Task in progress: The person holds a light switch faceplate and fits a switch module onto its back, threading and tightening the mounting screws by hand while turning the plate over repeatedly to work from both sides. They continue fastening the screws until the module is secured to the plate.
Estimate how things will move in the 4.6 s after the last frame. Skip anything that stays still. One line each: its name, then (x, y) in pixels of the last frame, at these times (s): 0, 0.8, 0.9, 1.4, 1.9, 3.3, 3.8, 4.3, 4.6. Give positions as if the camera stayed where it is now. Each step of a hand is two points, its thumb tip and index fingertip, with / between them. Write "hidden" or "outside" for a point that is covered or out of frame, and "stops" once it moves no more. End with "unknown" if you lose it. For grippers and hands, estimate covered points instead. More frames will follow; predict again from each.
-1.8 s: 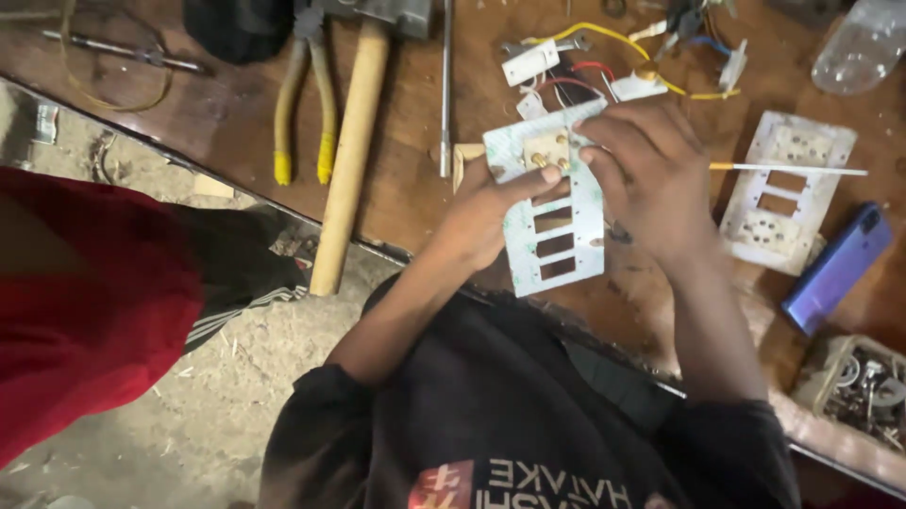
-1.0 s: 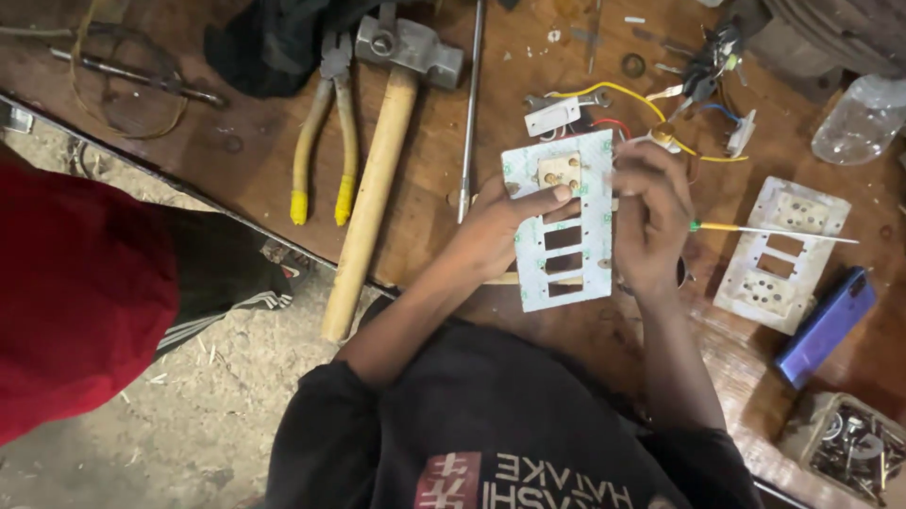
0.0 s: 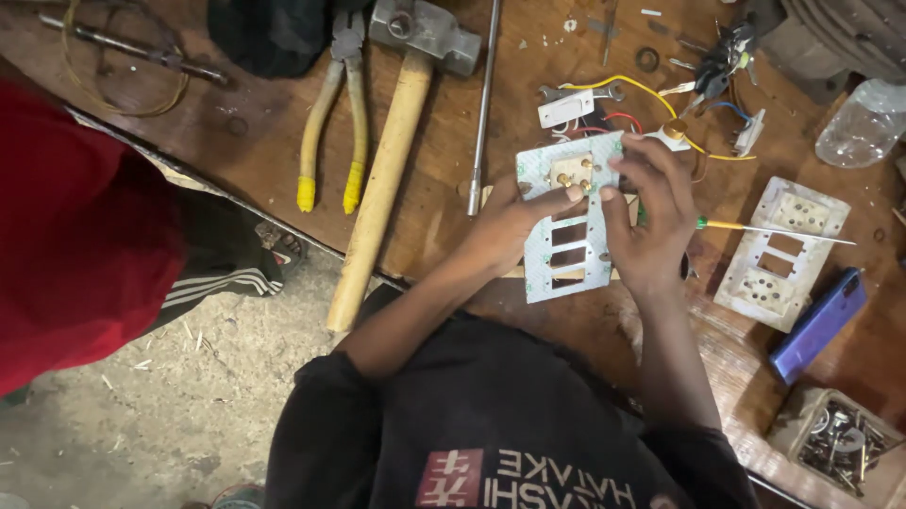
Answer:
left hand: (574, 191)/(587, 174) (577, 199)/(584, 173) (578, 202)/(584, 177) (585, 206)/(593, 183) (584, 204)/(591, 179) (571, 201)/(581, 173) (571, 202)/(579, 175) (567, 206)/(574, 179) (565, 208)/(573, 177)
right hand: (602, 187)/(608, 176) (627, 178)/(609, 166) (630, 178)/(609, 167) (612, 174)/(619, 166) (612, 178)/(633, 153) (603, 172)/(636, 128) (603, 167)/(611, 133) (592, 175)/(622, 123) (608, 169)/(625, 124)

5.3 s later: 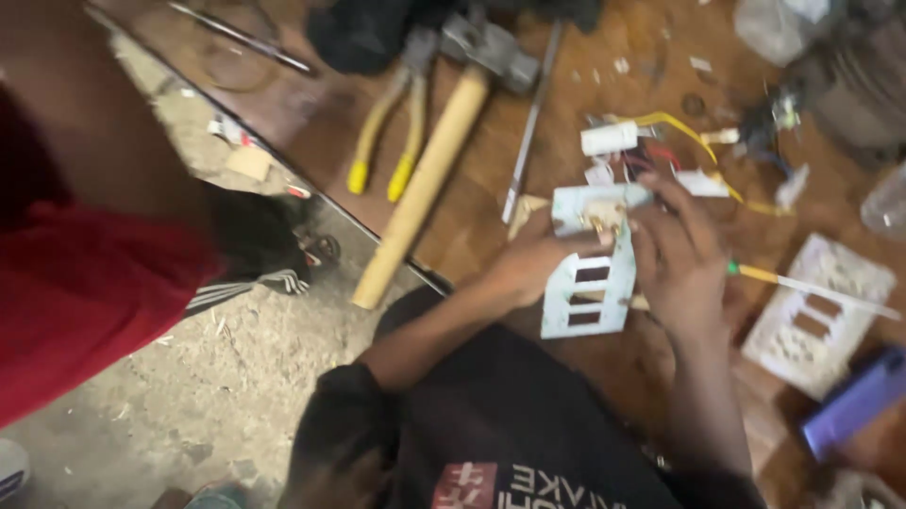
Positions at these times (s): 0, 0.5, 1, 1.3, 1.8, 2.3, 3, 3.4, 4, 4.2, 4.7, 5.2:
white and green faceplate with switch module: (592, 260) (599, 265) (593, 267) (598, 264) (583, 235) (596, 234) (635, 271) (611, 279) (479, 208) (459, 185) (473, 185) (542, 216)
left hand: (605, 238)/(610, 217) (611, 239)/(620, 217) (606, 241)/(617, 221) (607, 242)/(616, 226) (580, 208)/(584, 185) (593, 198)/(596, 182) (636, 260)/(640, 235) (619, 265)/(621, 244) (449, 182)/(448, 156) (424, 162)/(429, 134) (441, 167)/(429, 131) (523, 196)/(512, 161)
right hand: (640, 223)/(637, 210) (647, 227)/(643, 214) (635, 231)/(634, 221) (642, 227)/(646, 212) (642, 256)/(644, 239) (715, 253)/(723, 240) (677, 241)/(700, 232) (648, 244)/(667, 236) (634, 261)/(632, 249) (610, 274)/(608, 253) (601, 270)/(597, 245) (602, 256)/(596, 236)

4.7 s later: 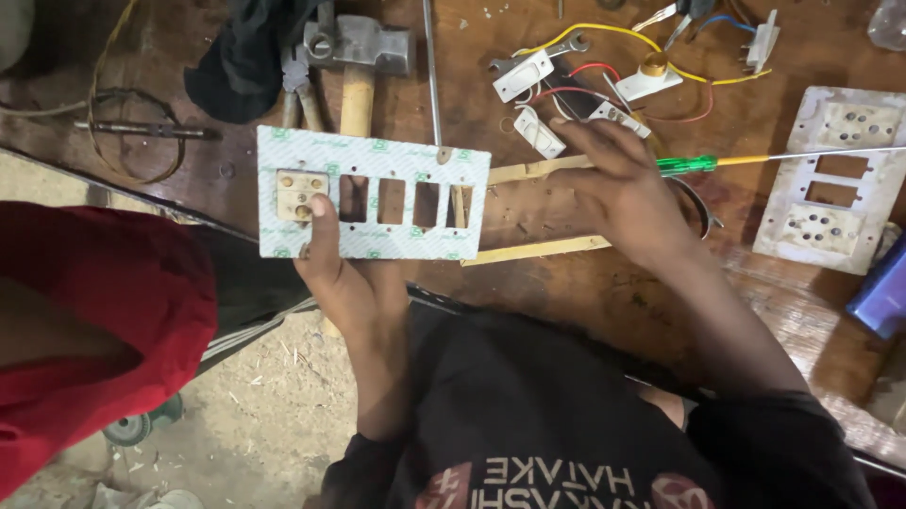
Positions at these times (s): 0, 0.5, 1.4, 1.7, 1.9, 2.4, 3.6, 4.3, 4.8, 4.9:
white and green faceplate with switch module: (372, 197) (457, 192) (558, 235) (560, 230) (557, 232) stops
left hand: (321, 203)/(307, 166) (422, 186)/(404, 150) (552, 210)/(559, 178) (551, 205)/(558, 176) (552, 206)/(560, 177) (562, 212)/(566, 186) (550, 211)/(557, 187) (557, 212)/(559, 182) stops
right hand: (573, 201)/(554, 179) (565, 188)/(550, 170) (578, 178)/(579, 165) (582, 174)/(578, 166) (577, 178)/(578, 169) (581, 174)/(589, 165) (577, 184)/(575, 177) (578, 181)/(581, 176) (580, 182)/(578, 173) (576, 181)/(574, 174)

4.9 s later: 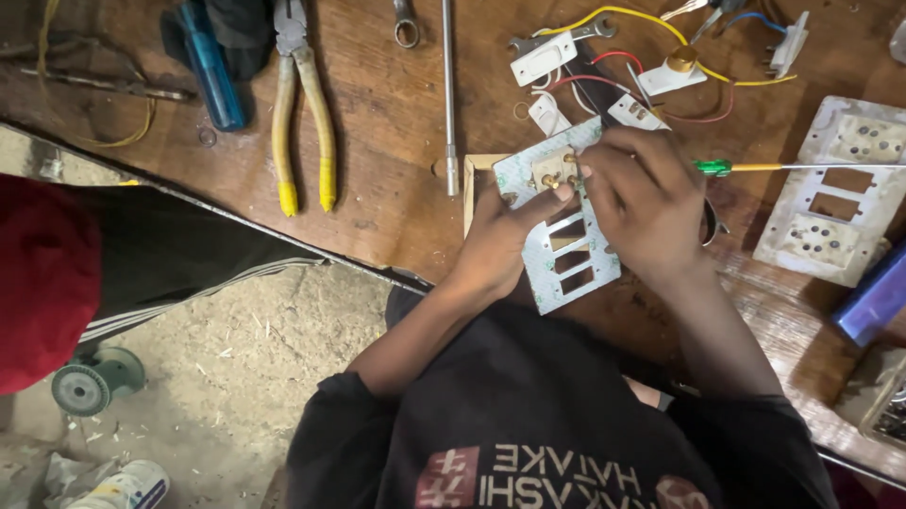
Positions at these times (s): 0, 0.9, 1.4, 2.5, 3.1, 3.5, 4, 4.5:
right hand: (592, 165)/(592, 157) (593, 165)/(587, 150) (599, 164)/(595, 158) (636, 163)/(613, 168) (594, 164)/(599, 153) (591, 162)/(597, 152) (590, 166)/(592, 156) (584, 170)/(592, 162)

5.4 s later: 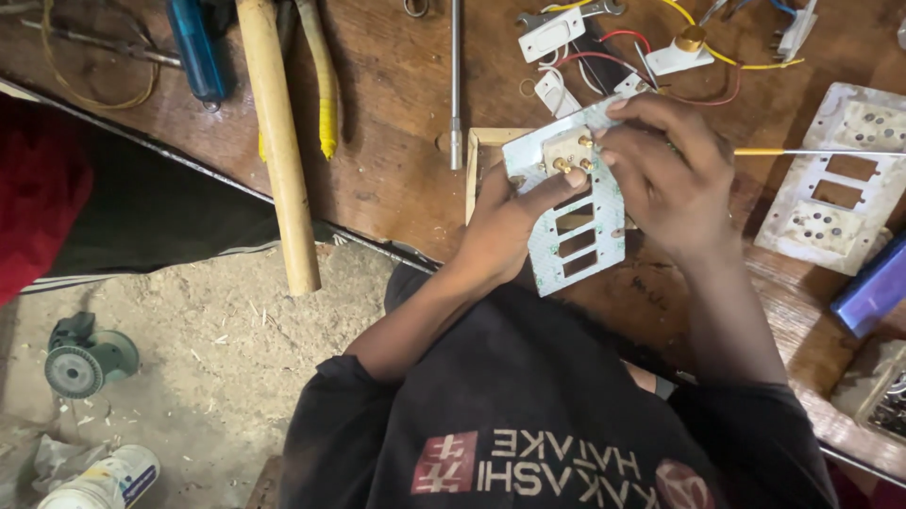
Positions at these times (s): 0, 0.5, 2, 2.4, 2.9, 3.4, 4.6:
white and green faceplate with switch module: (572, 199) (573, 203) (579, 198) (597, 191) (593, 212) (591, 227) (565, 221)
left hand: (578, 180)/(584, 154) (582, 180)/(585, 153) (586, 206)/(587, 155) (605, 228)/(609, 172) (606, 267)/(614, 182) (585, 297)/(602, 204) (528, 207)/(573, 189)
right hand: (606, 145)/(610, 138) (600, 152)/(612, 146) (626, 173)/(650, 131) (642, 174)/(658, 136) (633, 186)/(645, 139) (630, 200)/(635, 151) (590, 189)/(607, 167)

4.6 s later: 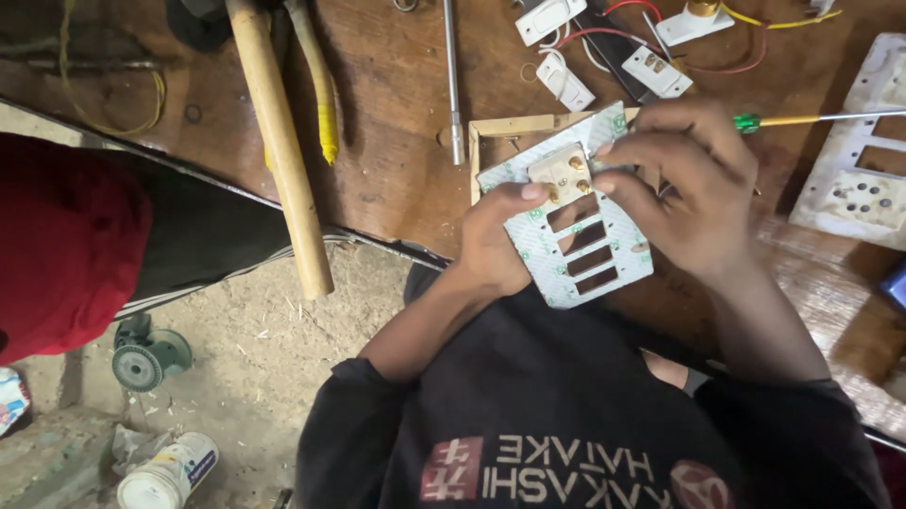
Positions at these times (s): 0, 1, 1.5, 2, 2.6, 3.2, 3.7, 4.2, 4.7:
white and green faceplate with switch module: (571, 209) (573, 213) (568, 207) (567, 206) (572, 209) (582, 209) (587, 205) (599, 212) (607, 216)
left hand: (530, 196)/(582, 173) (545, 201)/(604, 182) (534, 200)/(592, 168) (538, 203)/(586, 164) (566, 184)/(613, 178) (578, 177)/(610, 179) (568, 192)/(606, 185) (592, 197)/(604, 212) (604, 198)/(620, 204)
right hand: (595, 174)/(610, 149) (616, 167)/(614, 173) (591, 174)/(611, 154) (591, 175)/(612, 162) (600, 176)/(608, 170) (611, 178)/(625, 174) (626, 162)/(635, 157) (638, 162)/(657, 151) (647, 171)/(659, 159)

